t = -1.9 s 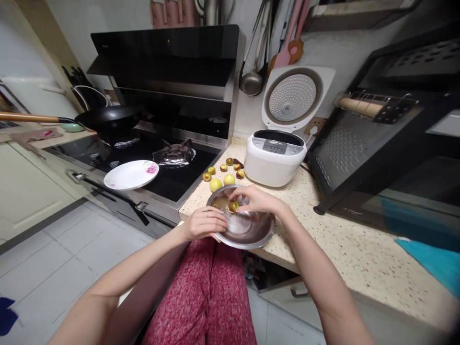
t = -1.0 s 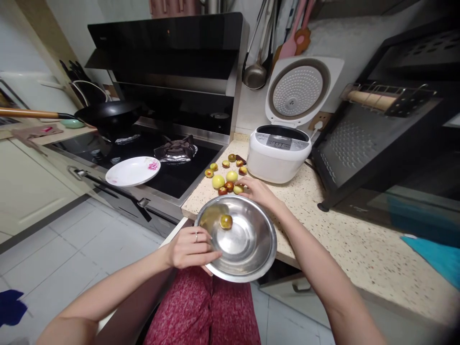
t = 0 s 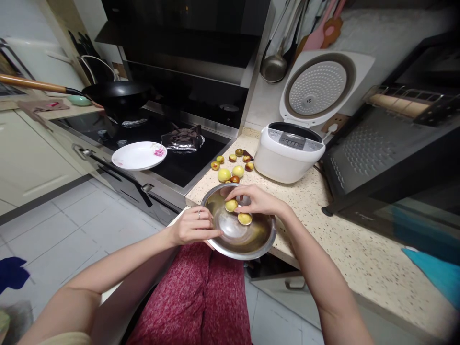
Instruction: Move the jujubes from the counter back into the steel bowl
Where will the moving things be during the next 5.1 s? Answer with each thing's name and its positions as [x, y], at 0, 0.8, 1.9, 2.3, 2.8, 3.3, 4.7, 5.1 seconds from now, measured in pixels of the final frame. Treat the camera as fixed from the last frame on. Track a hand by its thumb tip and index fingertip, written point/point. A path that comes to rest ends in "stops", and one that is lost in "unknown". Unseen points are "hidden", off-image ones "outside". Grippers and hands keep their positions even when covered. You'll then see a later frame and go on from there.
steel bowl: [238, 222] [237, 221] [237, 221] [237, 222] [237, 222] [238, 223] [237, 230] [238, 235]
yellow jujube with red patch: [249, 166] [250, 166] [249, 169] [249, 171] [251, 171] [237, 183] [228, 213] [228, 213]
left hand: [215, 236]/[223, 234] [215, 238]/[223, 234] [213, 239]/[222, 234] [214, 238]/[222, 233] [213, 238]/[222, 233] [211, 240]/[222, 234] [213, 246]/[220, 244] [218, 251]/[218, 253]
right hand: [233, 211]/[225, 203] [253, 173]/[245, 167] [249, 180]/[244, 167] [252, 178]/[243, 170] [251, 175]/[245, 168] [237, 190]/[231, 180] [245, 177]/[240, 177] [234, 185]/[227, 178]

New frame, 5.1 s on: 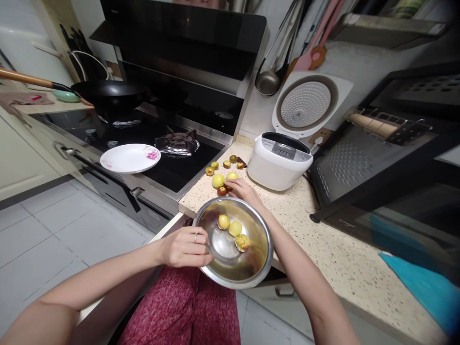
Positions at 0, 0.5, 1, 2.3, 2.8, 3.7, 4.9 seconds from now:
steel bowl: [233, 242] [232, 243] [233, 238] [230, 229] [228, 238] [226, 234] [225, 222]
round red-brown jujube: [229, 188] [230, 189] [242, 178] [208, 211] stops
dark red jujube with yellow tip: [221, 192] [221, 192] [221, 192] [221, 192] [221, 192] [231, 186] [221, 216]
left hand: [213, 259]/[212, 261] [213, 257]/[210, 261] [213, 250]/[213, 251] [212, 244]/[214, 245] [212, 256]/[212, 258] [208, 254]/[214, 253] [208, 237]/[213, 237]
right hand: [229, 192]/[222, 184] [229, 190]/[224, 186] [241, 184]/[239, 176] [229, 198]/[226, 194] [230, 190]/[227, 187] [229, 191]/[226, 184] [220, 227]/[216, 220]

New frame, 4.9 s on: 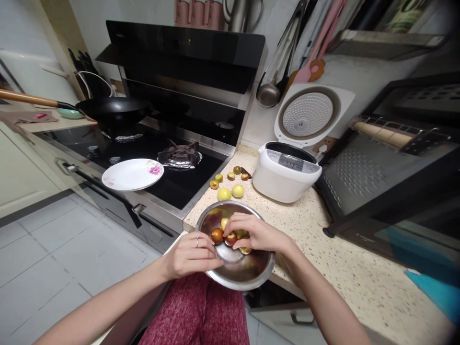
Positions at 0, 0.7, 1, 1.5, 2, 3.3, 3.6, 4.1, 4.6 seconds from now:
steel bowl: [235, 245] [234, 242] [232, 242] [231, 240] [232, 234] [233, 237] [231, 237] stops
small red and yellow jujube: [245, 176] [243, 176] [241, 175] [242, 174] [242, 206] [225, 240] stops
left hand: [217, 265]/[223, 263] [216, 264]/[223, 262] [216, 262]/[222, 260] [215, 258]/[222, 259] [213, 255]/[221, 252] [214, 258]/[224, 253] [213, 259]/[225, 253] [212, 260]/[224, 252] [211, 262]/[225, 251]
right hand: [229, 249]/[225, 241] [249, 181]/[241, 179] [244, 178]/[240, 178] [245, 180]/[239, 177] [242, 213]/[236, 203] [233, 209]/[229, 209] [242, 175]/[234, 168] [239, 174]/[236, 173] [243, 173]/[235, 169]

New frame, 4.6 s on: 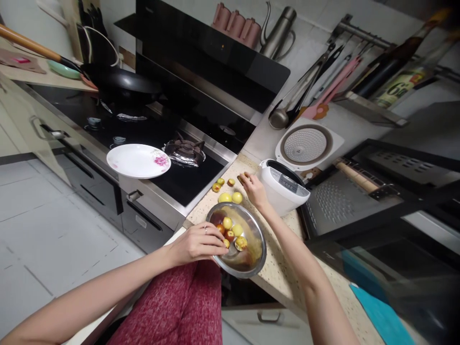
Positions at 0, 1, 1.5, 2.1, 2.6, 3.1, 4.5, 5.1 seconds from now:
olive green-brown jujube: [241, 178] [233, 252] [228, 248] stops
yellow jujube with orange blush: [216, 187] [216, 187] [216, 187] [216, 188] [217, 185] [239, 221] [237, 252] [237, 252]
left hand: [219, 261]/[229, 252] [219, 263]/[229, 264] [217, 263]/[228, 267] [217, 259]/[228, 265] [217, 258]/[228, 264] [216, 258]/[227, 264] [216, 259]/[227, 262] [217, 258]/[227, 261]
right hand: [245, 182]/[238, 177] [240, 257]/[228, 249] [238, 220]/[236, 218] [216, 190]/[214, 187] [217, 189]/[213, 184] [240, 229]/[233, 219] [246, 239]/[243, 237] [234, 184]/[228, 181]

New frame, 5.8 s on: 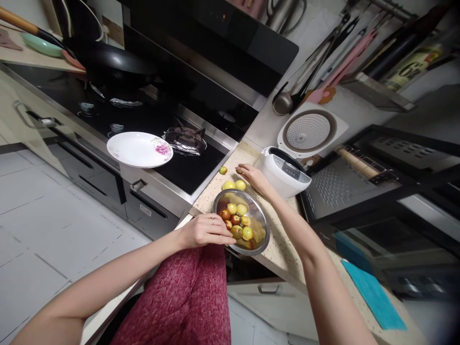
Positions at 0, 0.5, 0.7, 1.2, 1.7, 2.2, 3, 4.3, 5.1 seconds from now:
yellow and brown jujube: [239, 171] [250, 214] [251, 217] [254, 225] [250, 231] stops
small green jujube: [223, 170] [223, 170] [223, 170] [223, 170] [223, 170] [223, 170] [222, 171] [251, 217] [250, 222]
right hand: [239, 174]/[234, 172] [252, 218]/[242, 213] [254, 222]/[245, 217] [256, 230]/[247, 227] [254, 217]/[249, 219] [238, 179]/[232, 178] [225, 173]/[217, 171] [251, 220]/[246, 213] [260, 190]/[255, 188]

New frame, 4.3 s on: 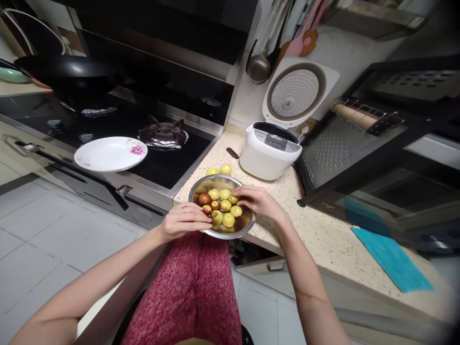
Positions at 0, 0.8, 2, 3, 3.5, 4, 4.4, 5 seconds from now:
steel bowl: [222, 207] [223, 206] [223, 211] [224, 211] [223, 211] [223, 214] [223, 219] [222, 212]
large yellow-green jujube: [226, 170] [226, 170] [233, 166] [225, 201] [219, 202] stops
large yellow-green jujube: [213, 172] [213, 172] [213, 172] [213, 172] [213, 172] [213, 172] [213, 175] [230, 165]
left hand: [200, 228]/[212, 227] [199, 225]/[211, 225] [203, 232]/[210, 230] [203, 230]/[210, 230] [203, 230]/[211, 230] [208, 241]/[216, 239] [214, 250]/[220, 247] [212, 239]/[220, 236]
right hand: [236, 202]/[228, 197] [240, 170]/[234, 169] [235, 169]/[225, 161] [223, 210]/[211, 196] [223, 187]/[217, 182] [217, 174]/[213, 168] [213, 180]/[205, 173] [233, 172]/[223, 163]

